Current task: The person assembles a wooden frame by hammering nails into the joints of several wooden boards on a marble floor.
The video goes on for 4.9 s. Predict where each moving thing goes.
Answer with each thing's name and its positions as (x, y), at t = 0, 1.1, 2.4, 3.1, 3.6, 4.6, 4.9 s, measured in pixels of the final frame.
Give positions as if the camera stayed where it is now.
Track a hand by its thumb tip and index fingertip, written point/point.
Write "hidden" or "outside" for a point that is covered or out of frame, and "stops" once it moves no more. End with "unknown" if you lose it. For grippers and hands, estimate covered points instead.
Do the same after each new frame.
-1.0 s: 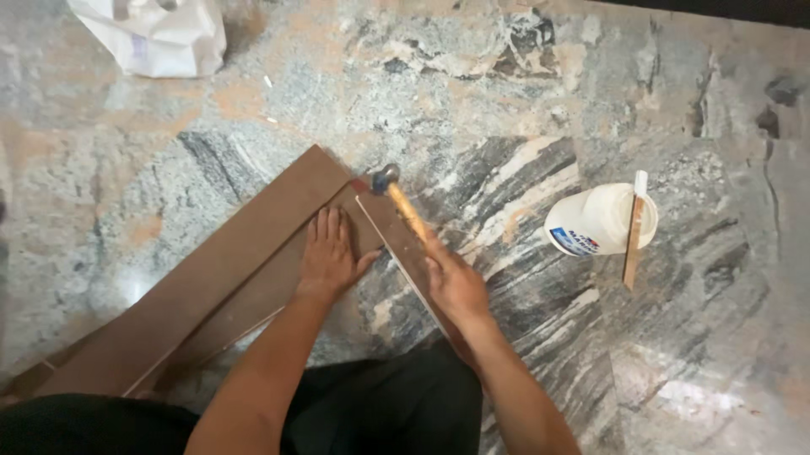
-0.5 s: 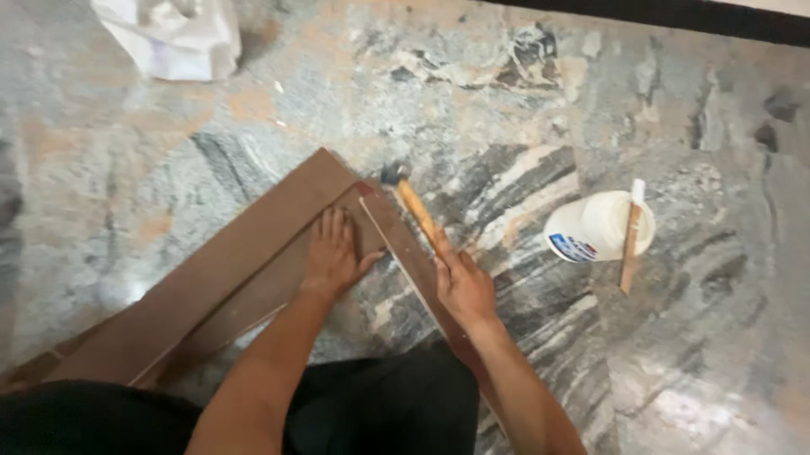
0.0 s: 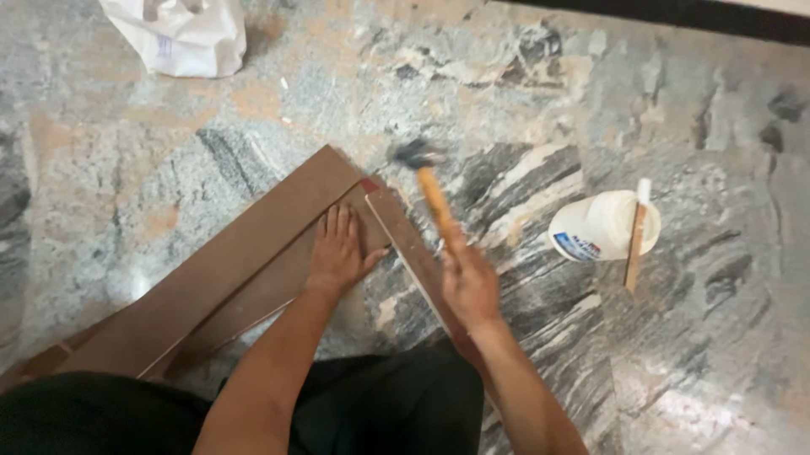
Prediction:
hammer with wooden handle: (438, 209) (511, 345) (492, 372) (498, 361) (519, 388) (215, 452) (195, 440)
loose brown wooden plank: (209, 270) (209, 270) (144, 328) (180, 338) (140, 362) (88, 328) (88, 328)
left hand: (386, 254)/(351, 212) (378, 272)/(339, 229) (113, 396)/(58, 361) (168, 384)/(123, 339) (130, 394)/(91, 344) outside outside
right hand: (446, 256)/(455, 225) (507, 370)/(523, 349) (489, 399)/(500, 379) (488, 379)/(502, 365) (512, 420)/(516, 384) outside/(201, 418) (177, 448)/(183, 397)

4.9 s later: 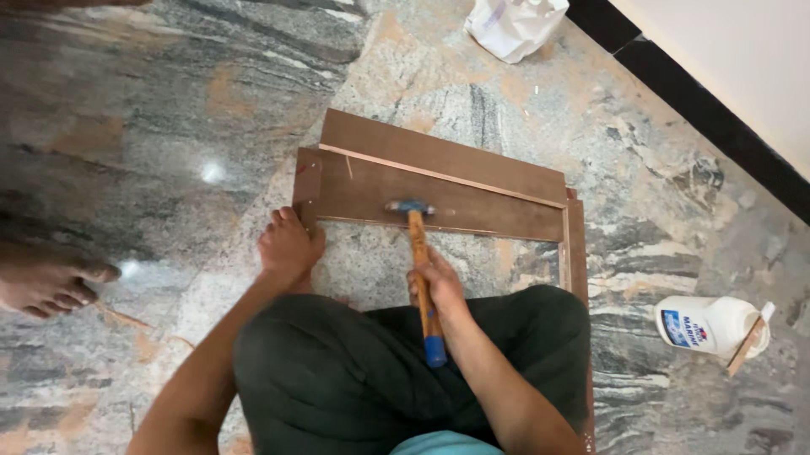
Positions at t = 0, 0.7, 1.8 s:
hammer with wooden handle: (421, 270) (408, 239) (432, 330)
right hand: (421, 264)/(425, 241) (405, 232)/(407, 218) (431, 336)/(425, 300)

